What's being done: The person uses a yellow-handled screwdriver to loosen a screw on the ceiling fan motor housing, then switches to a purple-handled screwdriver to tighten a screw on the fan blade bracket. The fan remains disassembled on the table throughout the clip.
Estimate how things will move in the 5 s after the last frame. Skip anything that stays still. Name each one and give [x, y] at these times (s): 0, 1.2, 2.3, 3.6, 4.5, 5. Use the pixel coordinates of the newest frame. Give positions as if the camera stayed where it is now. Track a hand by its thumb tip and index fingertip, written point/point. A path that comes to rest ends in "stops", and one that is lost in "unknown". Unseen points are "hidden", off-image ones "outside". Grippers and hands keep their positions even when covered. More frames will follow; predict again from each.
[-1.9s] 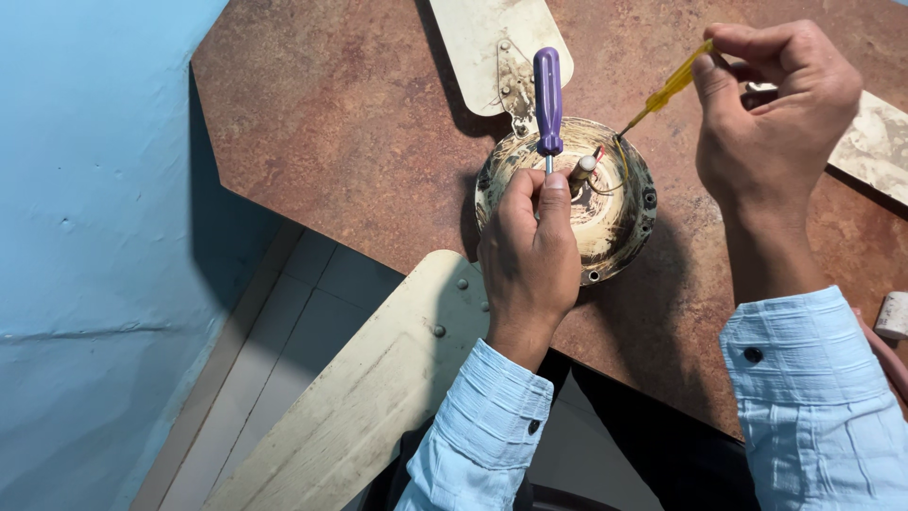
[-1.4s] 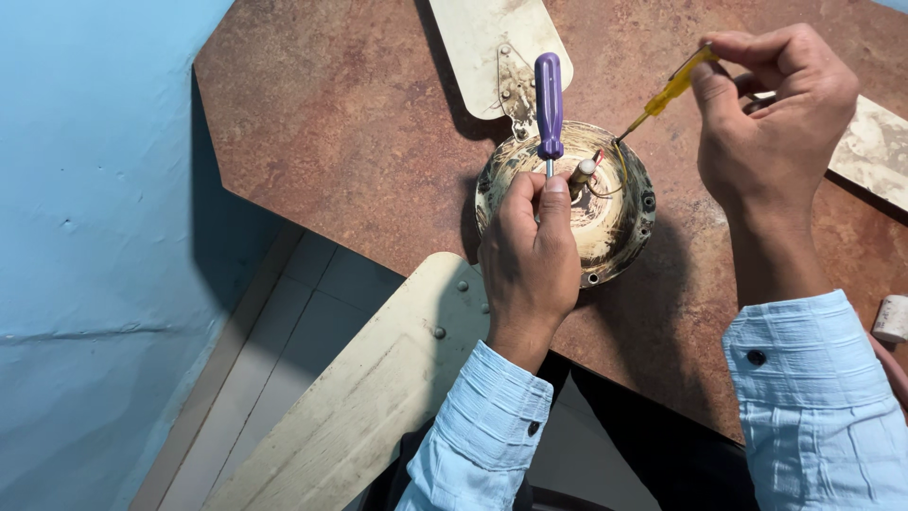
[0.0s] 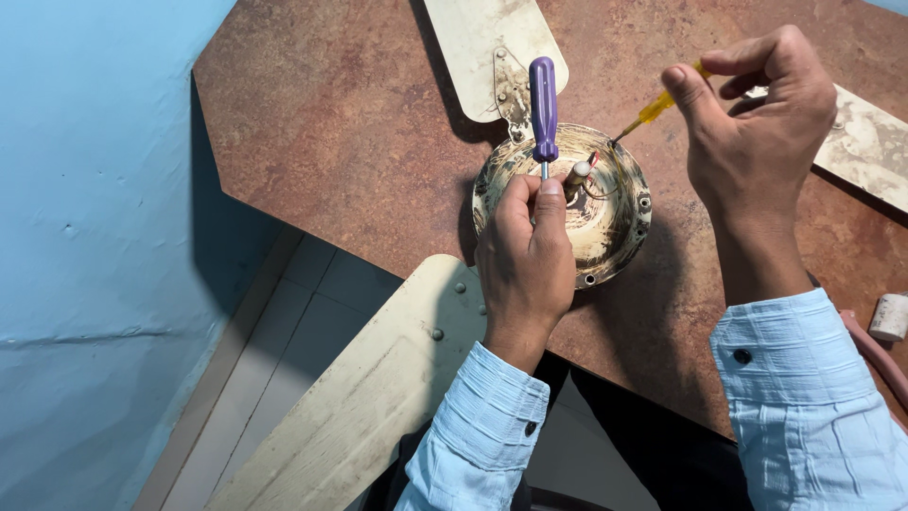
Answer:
yellow-handled screwdriver: [661, 102] [659, 103] [662, 100] [662, 97] [682, 101] [699, 108]
right hand: [683, 76]/[715, 84] [692, 74]/[719, 79] [701, 84]/[719, 86] [704, 89]/[717, 86] [706, 90]/[761, 62] [730, 73]/[748, 65]

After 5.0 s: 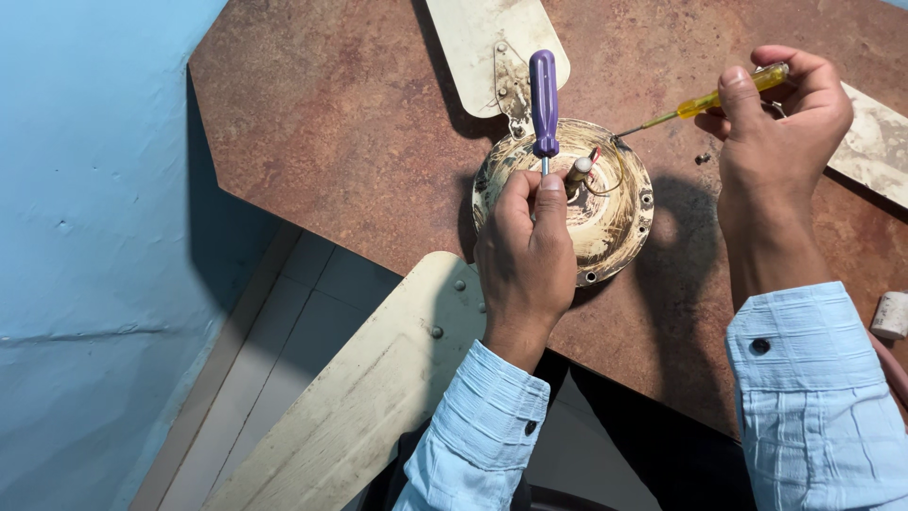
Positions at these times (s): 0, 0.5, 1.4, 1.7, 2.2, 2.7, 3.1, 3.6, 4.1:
yellow-handled screwdriver: [701, 104] [696, 98] [672, 99] [664, 101] [661, 103] [662, 101] stops
right hand: [733, 68]/[751, 60] [711, 63]/[740, 42] [677, 58]/[703, 42] [670, 74]/[693, 49] [665, 80]/[688, 49] [665, 79]/[690, 50] [664, 84]/[687, 48] [665, 74]/[692, 43] [690, 68]/[704, 56]

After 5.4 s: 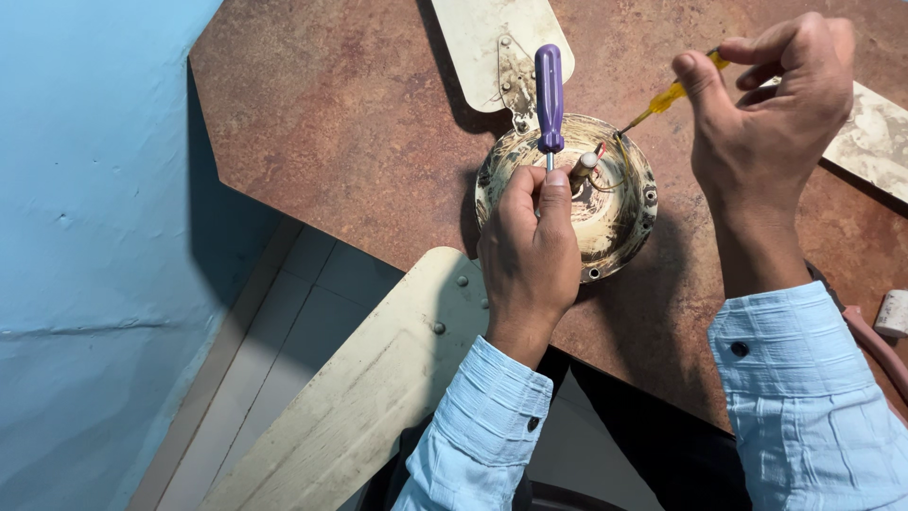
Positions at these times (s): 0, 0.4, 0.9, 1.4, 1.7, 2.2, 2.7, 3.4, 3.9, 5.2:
yellow-handled screwdriver: [671, 94] [668, 85] [668, 84] [672, 87] [669, 87] [668, 89] [665, 88] [680, 91] [701, 109] [701, 120]
right hand: [697, 68]/[735, 72] [712, 71]/[723, 69] [710, 65]/[715, 63] [706, 70]/[726, 69] [693, 70]/[731, 67] [689, 65]/[730, 59] [688, 65]/[725, 52] [690, 62]/[752, 49] [730, 88]/[762, 69] [726, 90]/[764, 82]

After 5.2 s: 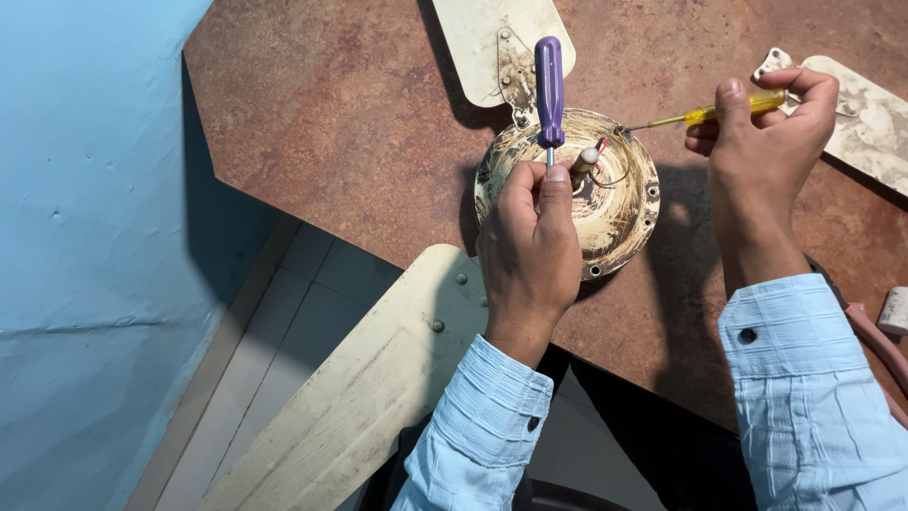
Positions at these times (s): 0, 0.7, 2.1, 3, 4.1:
yellow-handled screwdriver: [705, 114] [706, 118] [690, 124] [684, 134] [694, 124]
right hand: [731, 82]/[769, 75] [646, 118]/[700, 113] [626, 137]/[689, 134] [627, 126]/[667, 153] [651, 117]/[669, 148]

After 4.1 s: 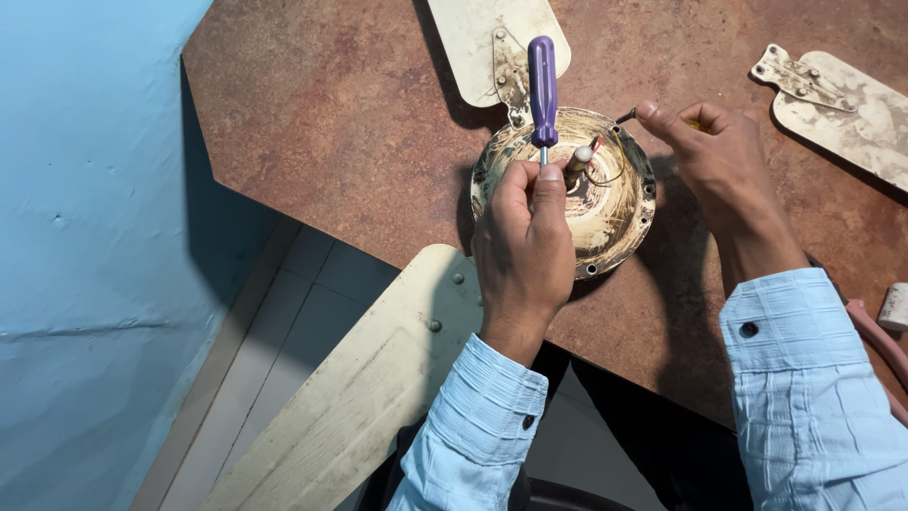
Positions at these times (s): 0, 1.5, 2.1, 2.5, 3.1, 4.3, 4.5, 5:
yellow-handled screwdriver: [691, 124] [730, 136] [713, 128] [679, 145] [773, 146] [742, 123] [712, 123] [706, 109]
purple-handled screwdriver: [543, 115] [540, 115] [545, 116] [545, 115] [540, 117] [540, 117] [532, 116] [442, 112]
dark metal screw: [626, 118] [731, 145] stops
left hand: [549, 163]/[562, 186] [546, 165]/[567, 178] [550, 166]/[567, 176] [551, 167]/[566, 186] [546, 167]/[563, 175] [546, 164]/[564, 175] [540, 162]/[559, 177] [465, 156]/[494, 168]
right hand: [648, 117]/[666, 148] [776, 86]/[731, 136] [685, 123]/[683, 142] [658, 145]/[655, 148] [759, 149]/[757, 138] [765, 124]/[730, 124] [732, 133]/[715, 116] [748, 66]/[764, 39]

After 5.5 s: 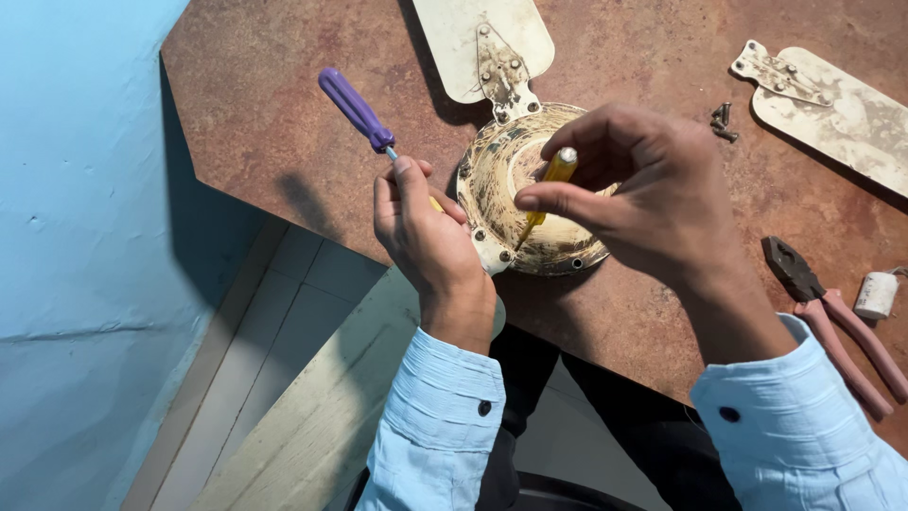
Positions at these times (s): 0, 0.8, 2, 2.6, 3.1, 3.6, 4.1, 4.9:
yellow-handled screwdriver: [548, 192] [534, 214] [524, 226] hidden hidden hidden hidden hidden
purple-handled screwdriver: [370, 128] [383, 123] [387, 120] [385, 123] [388, 122] [392, 123] [378, 128] [382, 130]
left hand: [393, 158]/[429, 168] [404, 152]/[434, 166] [410, 151]/[440, 166] [410, 153]/[440, 169] [411, 154]/[443, 166] [416, 151]/[446, 164] [403, 157]/[432, 168] [408, 158]/[437, 170]
right hand: [535, 191]/[556, 157] [515, 223]/[535, 185] [555, 168]/[526, 211] [531, 197]/[549, 244] [527, 202]/[550, 243] [531, 212]/[553, 245] [542, 197]/[504, 241] [546, 212]/[553, 260]

